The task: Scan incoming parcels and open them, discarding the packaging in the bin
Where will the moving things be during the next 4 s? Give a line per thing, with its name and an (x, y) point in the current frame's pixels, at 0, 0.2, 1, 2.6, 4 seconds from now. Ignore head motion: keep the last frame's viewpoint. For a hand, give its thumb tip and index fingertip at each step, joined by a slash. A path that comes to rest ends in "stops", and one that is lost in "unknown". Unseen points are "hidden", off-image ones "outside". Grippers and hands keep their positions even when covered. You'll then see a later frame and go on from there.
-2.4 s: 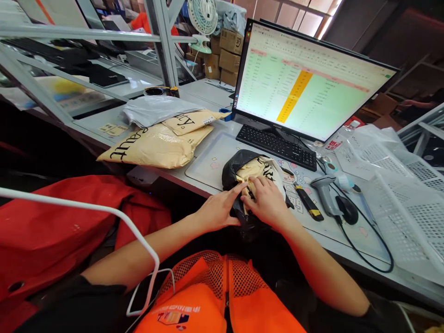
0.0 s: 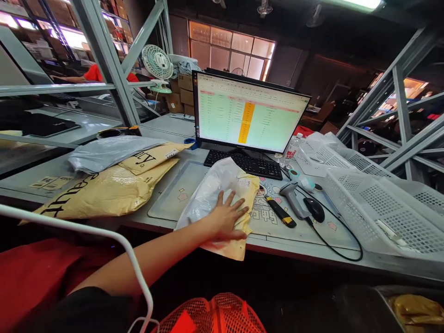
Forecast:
white and yellow product pouch: (221, 203) (223, 207) (216, 206) (173, 196) (153, 186)
white and yellow product pouch: hidden hidden hidden (227, 200) (218, 209)
gray barcode scanner: (292, 197) (292, 197) (273, 182) (274, 192) hidden
left hand: (249, 238)/(250, 208) (249, 238)/(250, 206) (252, 225)/(253, 202) (247, 224)/(249, 207) (127, 208)/(132, 201)

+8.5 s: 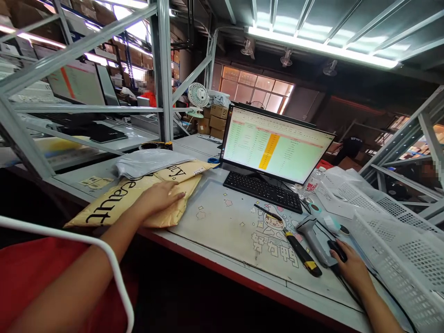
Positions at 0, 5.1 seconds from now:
yellow padded mailer with blue-marked label: (184, 171) (251, 233)
left hand: (183, 192)/(178, 183) (249, 256)/(247, 226)

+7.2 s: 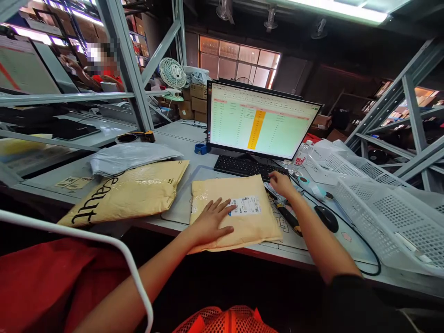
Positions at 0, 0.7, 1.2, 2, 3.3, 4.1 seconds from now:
yellow padded mailer with blue-marked label: (232, 213) (227, 220) (227, 223) (234, 238) (234, 271) (218, 251)
gray barcode scanner: hidden (297, 202) (301, 211) stops
black and yellow utility knife: (289, 218) (289, 218) (254, 200) (239, 188) (291, 220) (291, 220)
left hand: (231, 229)/(235, 207) (224, 254)/(232, 235) (183, 230)/(172, 229) (211, 181)/(214, 178) (221, 210)/(218, 207) (217, 203)/(218, 200)
right hand: (273, 181)/(270, 178) (292, 219)/(294, 207) (255, 205)/(256, 198) (240, 190)/(233, 185) (228, 221)/(226, 218) (234, 271)/(228, 270)

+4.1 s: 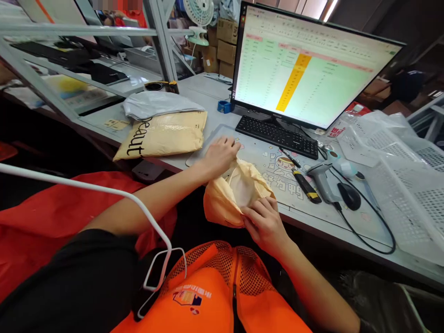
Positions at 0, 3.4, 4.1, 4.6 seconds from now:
white and yellow product pouch: (241, 185) (235, 155) stops
gray barcode scanner: (323, 180) (316, 171) (319, 169) hidden
left hand: (235, 157)/(237, 155) (221, 159)/(217, 155) (220, 159)/(214, 159) (221, 160)/(215, 159)
right hand: (245, 212)/(240, 210) (314, 179)/(322, 190) (315, 176)/(322, 174) (293, 150)/(295, 143)

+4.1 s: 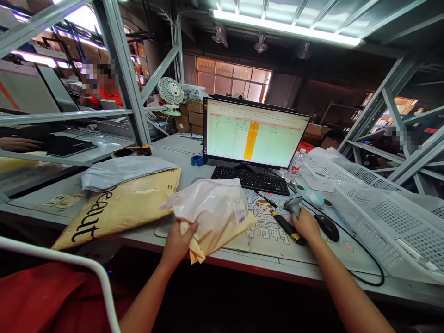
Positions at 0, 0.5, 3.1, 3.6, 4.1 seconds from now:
white and yellow product pouch: (212, 215) (210, 212) (278, 253) hidden hidden
right hand: (294, 214)/(300, 210) (269, 192)/(269, 185) (350, 324)/(316, 279) unknown

